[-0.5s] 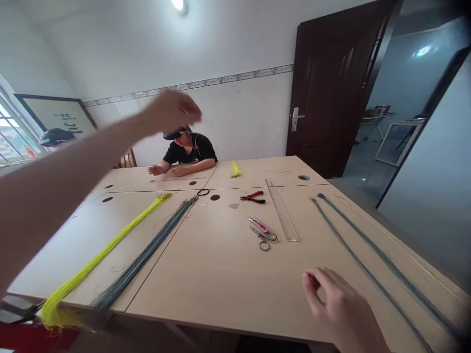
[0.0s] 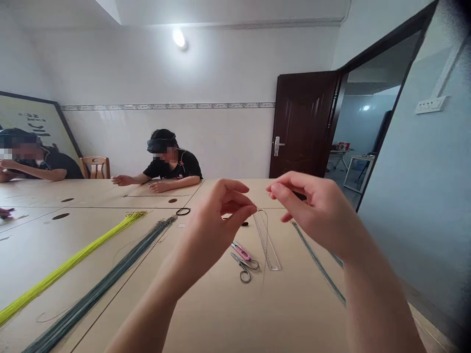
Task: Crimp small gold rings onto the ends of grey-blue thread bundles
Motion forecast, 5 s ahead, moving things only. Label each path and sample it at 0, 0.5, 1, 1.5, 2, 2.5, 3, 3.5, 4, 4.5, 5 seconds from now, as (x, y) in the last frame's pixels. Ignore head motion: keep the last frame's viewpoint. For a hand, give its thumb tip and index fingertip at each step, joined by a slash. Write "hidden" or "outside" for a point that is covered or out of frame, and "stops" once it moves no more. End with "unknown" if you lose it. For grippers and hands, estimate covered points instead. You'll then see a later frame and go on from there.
single grey-blue thread with a gold end: (263, 216) (245, 230) (247, 245) (253, 247) (245, 247) (239, 249) (240, 251) (241, 250) (238, 255) stops
left hand: (253, 208)/(248, 197) (233, 213)/(232, 213) (238, 221)/(236, 222) (243, 218)/(240, 224) (244, 220)/(241, 231) (241, 216)/(238, 228) (241, 212)/(241, 224) (244, 218)/(252, 223) (237, 220)/(242, 229) stops
right hand: (273, 186)/(267, 198) (250, 217)/(242, 215) (249, 221)/(244, 226) (245, 221)/(241, 228) (245, 226)/(242, 233) (246, 232)/(247, 241) (244, 230)/(248, 241) (248, 216)/(252, 225) (247, 217)/(251, 224) (248, 222)/(244, 220) (249, 218)/(248, 223)

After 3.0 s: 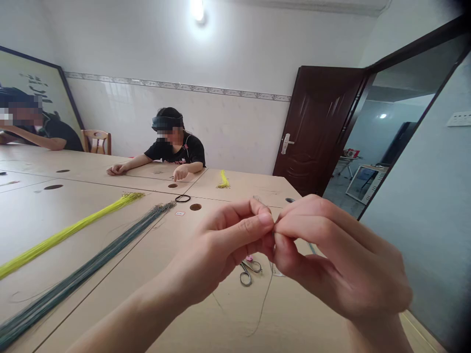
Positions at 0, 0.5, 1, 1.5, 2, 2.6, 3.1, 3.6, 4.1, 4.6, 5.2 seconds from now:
clear plastic ruler: (276, 268) (276, 268) (276, 268) (276, 268) (276, 268) (276, 268) (276, 268) (276, 268) (276, 268) (276, 268) (272, 288)
single grey-blue thread with a gold end: (272, 273) (268, 267) (262, 273) (261, 273) (262, 272) (263, 271) (260, 274) (261, 276) (253, 279) (230, 286) (209, 275)
left hand: (276, 213)/(277, 231) (274, 221)/(284, 229) (260, 222)/(270, 236) (262, 221)/(270, 234) (260, 224)/(270, 235) (263, 223)/(272, 240) (263, 221)/(268, 239) (263, 223)/(270, 239) (261, 224)/(269, 236) (243, 209)/(248, 227) (225, 197)/(236, 214)
right hand: (274, 239)/(282, 257) (281, 220)/(285, 233) (278, 220)/(281, 231) (278, 228)/(274, 224) (279, 222)/(277, 228) (281, 223)/(276, 228) (281, 224)/(278, 225) (280, 226)/(279, 234) (278, 225)/(274, 226) (254, 218)/(256, 214) outside

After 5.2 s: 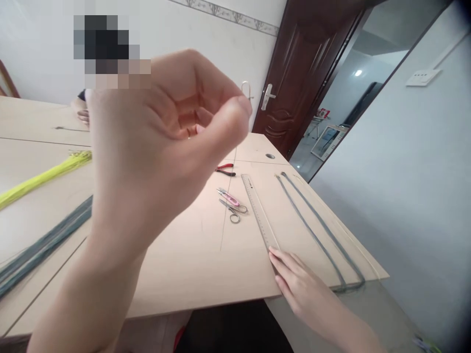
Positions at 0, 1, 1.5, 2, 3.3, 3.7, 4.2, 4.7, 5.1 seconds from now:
clear plastic ruler: (261, 220) (327, 259) (304, 285) (292, 286) stops
single grey-blue thread with a gold end: (227, 201) (240, 270) (240, 260) (240, 256) (242, 260) stops
left hand: (237, 116)/(259, 129) (238, 257)/(241, 267) (239, 258)/(238, 270) (240, 260)/(241, 268) (240, 266)/(244, 269) stops
right hand: (278, 278)/(264, 260) (321, 304)/(302, 302) (273, 264)/(273, 261) (259, 260)/(258, 259) (259, 258)/(260, 259) stops

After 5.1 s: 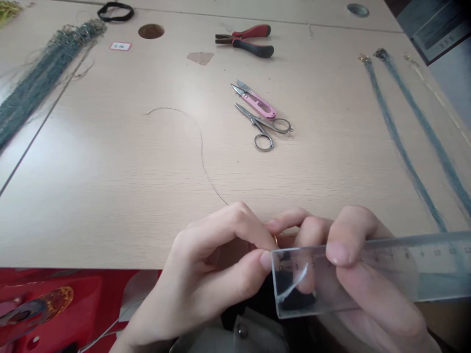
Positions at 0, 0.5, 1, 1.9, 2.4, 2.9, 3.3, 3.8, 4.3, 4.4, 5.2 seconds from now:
clear plastic ruler: hidden hidden hidden hidden hidden hidden hidden (355, 144) (368, 121) stops
single grey-blue thread with a gold end: (275, 241) (276, 242) (275, 243) (276, 243) (276, 243) (274, 240) (268, 228) (273, 238) (277, 242) (281, 245) (301, 247)
left hand: (268, 257)/(277, 275) (267, 260)/(280, 276) (270, 260)/(280, 277) (275, 259)/(279, 277) (275, 258)/(278, 277) (275, 257)/(275, 277) (261, 242)/(257, 265) (266, 250)/(252, 271) (269, 247)/(269, 262) (273, 250)/(273, 262) (304, 243)/(300, 263)
right hand: (346, 263)/(346, 272) (351, 268)/(345, 271) (343, 259)/(342, 266) (338, 259)/(350, 276) (337, 260)/(347, 278) (337, 257)/(349, 271) (415, 236)/(369, 263) (347, 179)/(357, 206) (374, 229)/(340, 227) (353, 253)/(317, 246) (314, 246)/(315, 261)

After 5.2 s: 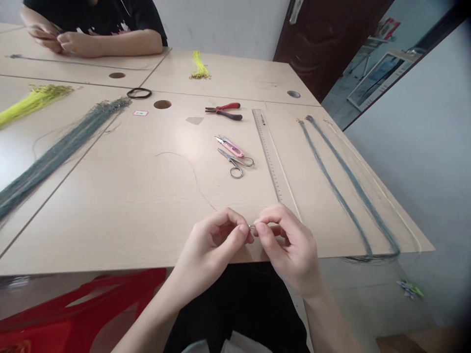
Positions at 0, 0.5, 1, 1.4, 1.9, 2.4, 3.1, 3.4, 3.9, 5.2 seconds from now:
single grey-blue thread with a gold end: (249, 228) (252, 224) (253, 225) (251, 222) (215, 274) (258, 227) (257, 223) (255, 226) (254, 229) (257, 233)
left hand: (249, 224)/(249, 237) (251, 223)/(251, 232) (248, 229)/(251, 235) (247, 236)/(251, 241) (177, 314)/(177, 329) unknown
right hand: (257, 228)/(257, 236) (258, 227)/(256, 227) (259, 223)/(261, 237) (264, 225)/(265, 233) (276, 217)/(275, 226) (274, 218)/(274, 230) (261, 230)/(263, 234) (259, 230)/(260, 233) (257, 232)/(259, 235) (263, 230)/(265, 244)

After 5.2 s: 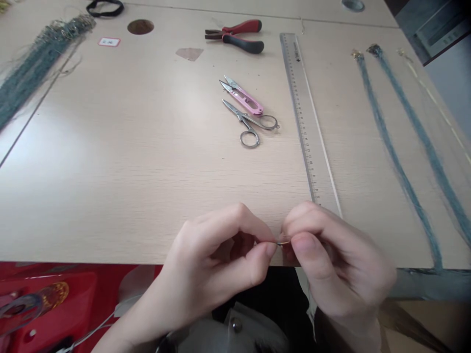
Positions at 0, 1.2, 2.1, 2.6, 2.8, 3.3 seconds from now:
right hand: (289, 239)/(293, 262) (278, 246)/(283, 259) (279, 244)/(282, 255) unknown

